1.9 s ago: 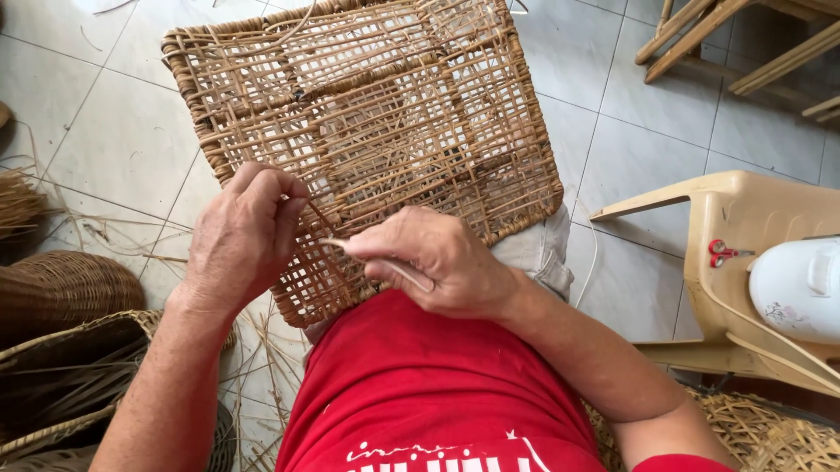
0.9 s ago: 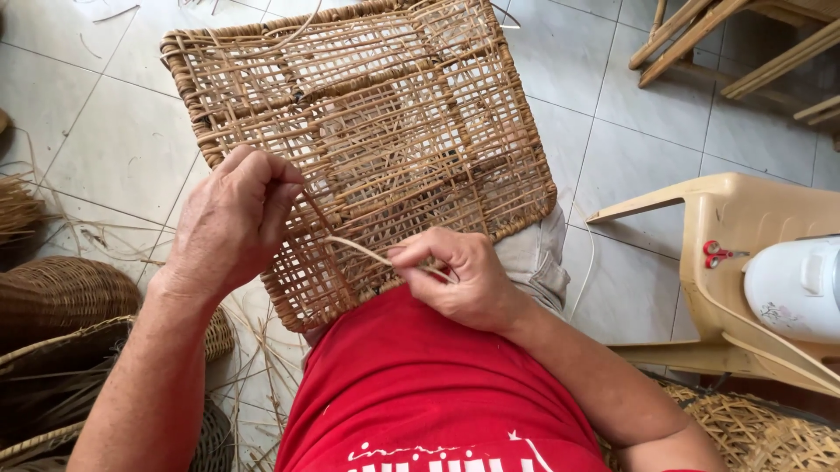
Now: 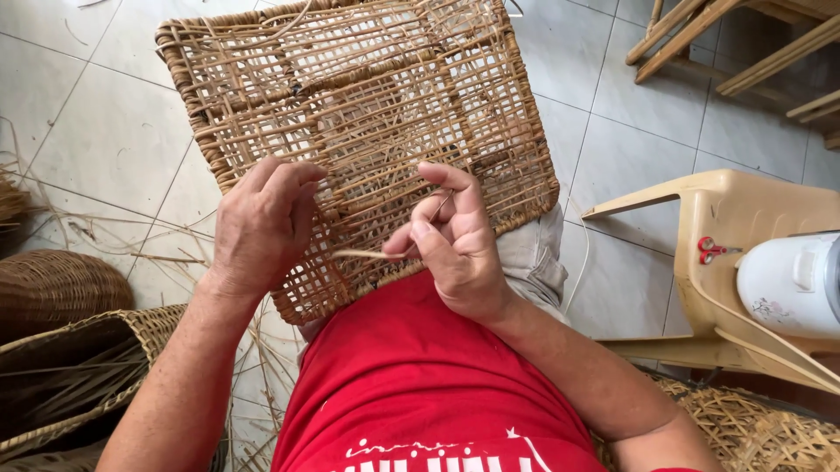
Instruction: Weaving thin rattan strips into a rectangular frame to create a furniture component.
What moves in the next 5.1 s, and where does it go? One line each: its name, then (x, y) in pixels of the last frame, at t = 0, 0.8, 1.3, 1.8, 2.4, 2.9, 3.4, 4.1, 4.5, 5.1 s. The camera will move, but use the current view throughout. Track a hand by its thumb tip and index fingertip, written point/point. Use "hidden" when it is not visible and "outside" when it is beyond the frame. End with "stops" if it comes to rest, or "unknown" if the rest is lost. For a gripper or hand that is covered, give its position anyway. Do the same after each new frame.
rectangular woven rattan frame: (361, 142) (359, 144) (362, 140) (359, 144) (359, 138) (378, 142) (362, 151) (356, 144) stops
thin rattan strip: (361, 254) (287, 189) hidden hidden (290, 313) (292, 309) (305, 139) (284, 122) (315, 108) (382, 107)
left hand: (309, 183)/(319, 173) (110, 17)/(121, 33) unknown
right hand: (419, 221)/(425, 167) (411, 282)/(386, 248) (374, 274)/(352, 226) (371, 274)/(360, 264) (348, 271)/(370, 261) (353, 269)/(370, 258) (330, 192)/(312, 161) (280, 109)/(271, 113) (308, 3)/outside (585, 12)/outside

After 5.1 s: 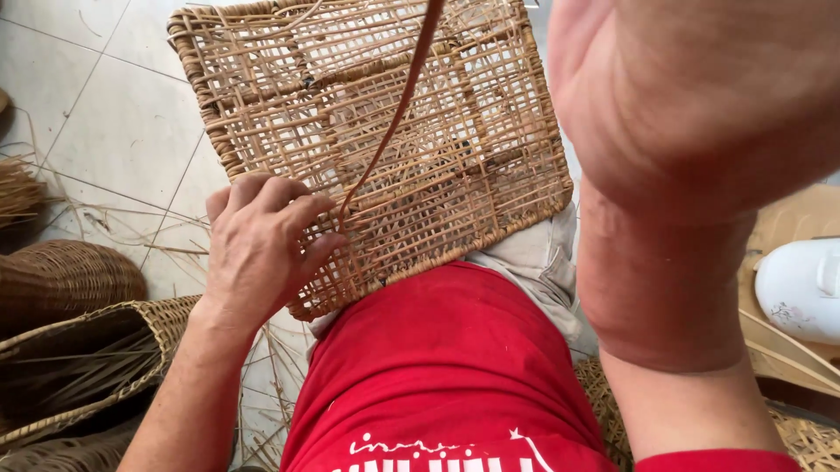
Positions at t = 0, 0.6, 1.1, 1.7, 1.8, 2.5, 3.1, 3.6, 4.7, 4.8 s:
thin rattan strip: (404, 102) (427, 108) (443, 144) (502, 281) (500, 297) (443, 387) (444, 389) (450, 379) (428, 388) (428, 390)
left hand: (351, 246)/(328, 208) (331, 252)/(323, 239) (328, 253)/(326, 242) (355, 245)/(345, 220) (357, 245)/(351, 219) (336, 274)/(356, 245) (335, 275)/(352, 247) (334, 270)/(355, 250) (329, 271)/(346, 244) (330, 273)/(346, 245)
right hand: (624, 6)/outside outside unknown

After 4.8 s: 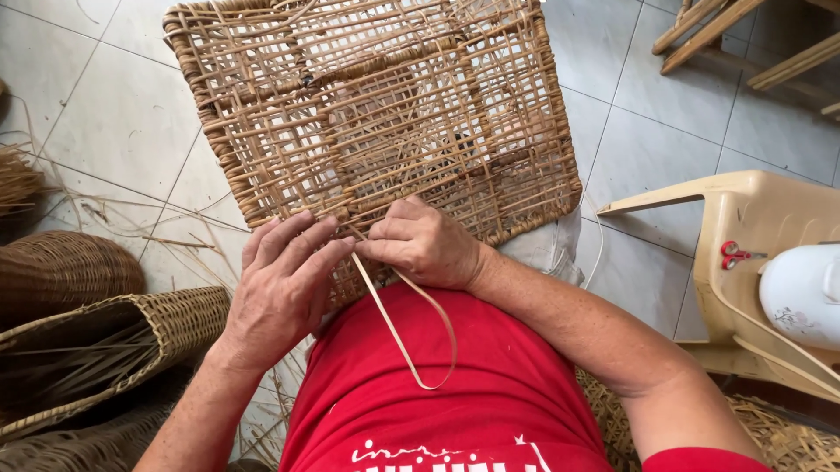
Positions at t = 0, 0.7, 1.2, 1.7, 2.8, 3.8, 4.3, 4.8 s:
thin rattan strip: (427, 387) (404, 376) (419, 363) (415, 358) (411, 358) (401, 357) (394, 339) (398, 338)
left hand: (330, 268)/(346, 240) (316, 228)/(325, 205) (321, 200)/(318, 204) (314, 197)/(320, 191) (336, 239)/(339, 199) (332, 243)/(333, 198) (340, 257)/(338, 213) (341, 256)/(334, 212)

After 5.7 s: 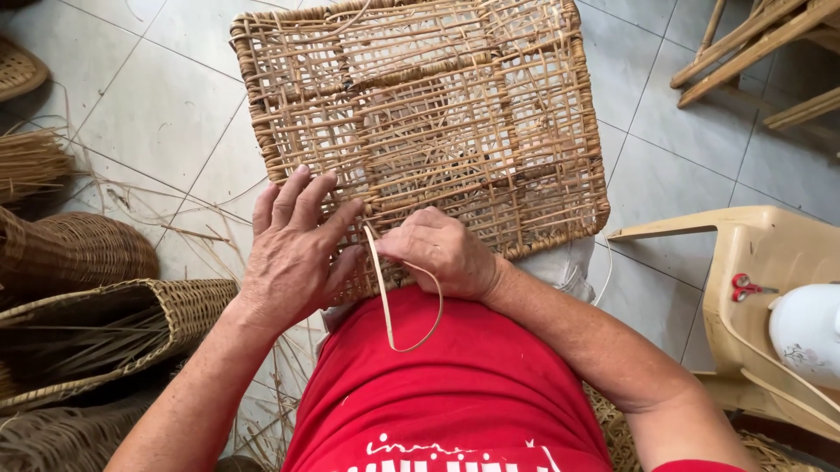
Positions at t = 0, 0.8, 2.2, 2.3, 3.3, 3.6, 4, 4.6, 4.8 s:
thin rattan strip: (395, 349) (405, 357) (410, 333) (410, 328) (414, 310) (394, 310) (457, 287) (488, 254) (483, 254)
left hand: (359, 246)/(355, 203) (361, 247)/(354, 189) (371, 244)/(351, 186) (369, 242)/(351, 186) (371, 243)/(348, 184) (369, 244)/(349, 182) (377, 246)/(361, 196) (377, 232)/(355, 184) (374, 225)/(353, 185)
right hand: (390, 255)/(377, 252) (376, 255)/(373, 250) (376, 251)/(372, 248) (377, 250)/(372, 245) (384, 236)/(377, 236) (382, 237)/(374, 236) (390, 240)/(387, 240) (405, 234)/(401, 232) (401, 234)/(397, 232)

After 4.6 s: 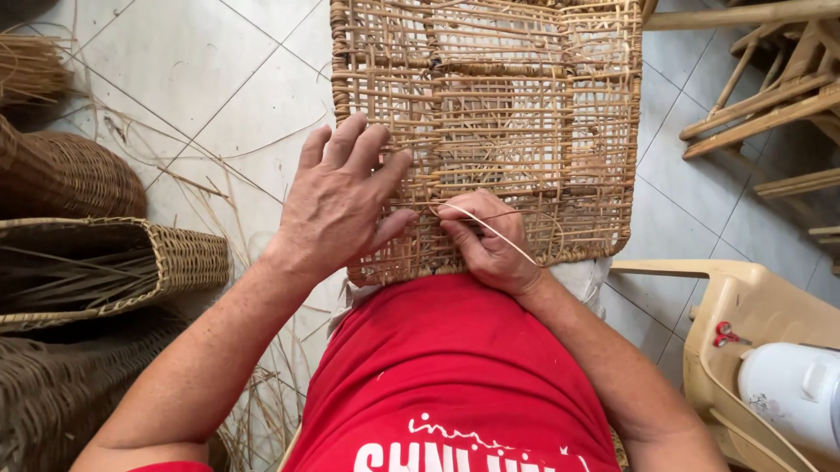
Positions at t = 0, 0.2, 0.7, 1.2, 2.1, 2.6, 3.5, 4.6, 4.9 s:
thin rattan strip: (525, 257) (521, 256) (483, 256) (468, 259) (457, 292) (464, 284) (438, 306) (442, 314) (432, 315)
left hand: (414, 212)/(403, 158) (412, 205)/(402, 159) (413, 196)/(397, 144) (419, 197)/(412, 146) (413, 196)/(415, 137) (408, 187)/(415, 132) (416, 172)/(415, 145) (415, 175)/(412, 137) (410, 178)/(406, 137)
right hand: (443, 220)/(440, 217) (440, 219)/(437, 216) (442, 219)/(443, 213) (442, 221)/(444, 218) (435, 226)/(430, 216) (434, 226)/(433, 216) (427, 215)/(424, 217) (419, 222)/(423, 222) (417, 224)/(420, 222)

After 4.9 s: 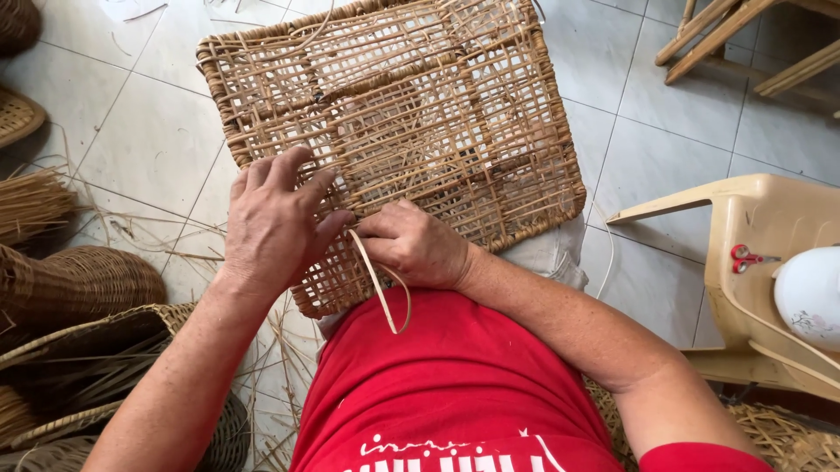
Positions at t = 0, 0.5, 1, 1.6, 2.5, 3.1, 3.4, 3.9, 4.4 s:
thin rattan strip: (395, 332) (381, 333) (386, 338) (368, 331) (379, 335) (383, 325) (377, 297) (407, 271) (429, 303)
left hand: (344, 209)/(328, 173) (346, 210)/(331, 172) (349, 209)/(328, 176) (349, 213)/(334, 174) (348, 205)/(327, 176) (333, 184)/(327, 174) (315, 167)/(319, 171) (238, 59)/(241, 66) (332, 161)/(321, 147)
right hand: (355, 251)/(360, 247) (357, 248)/(365, 249) (362, 250)/(368, 253) (359, 250)/(363, 251) (364, 248)/(372, 254) (360, 247)/(370, 251) (365, 243)/(371, 246) (364, 237)/(358, 229) (358, 240)/(351, 236)

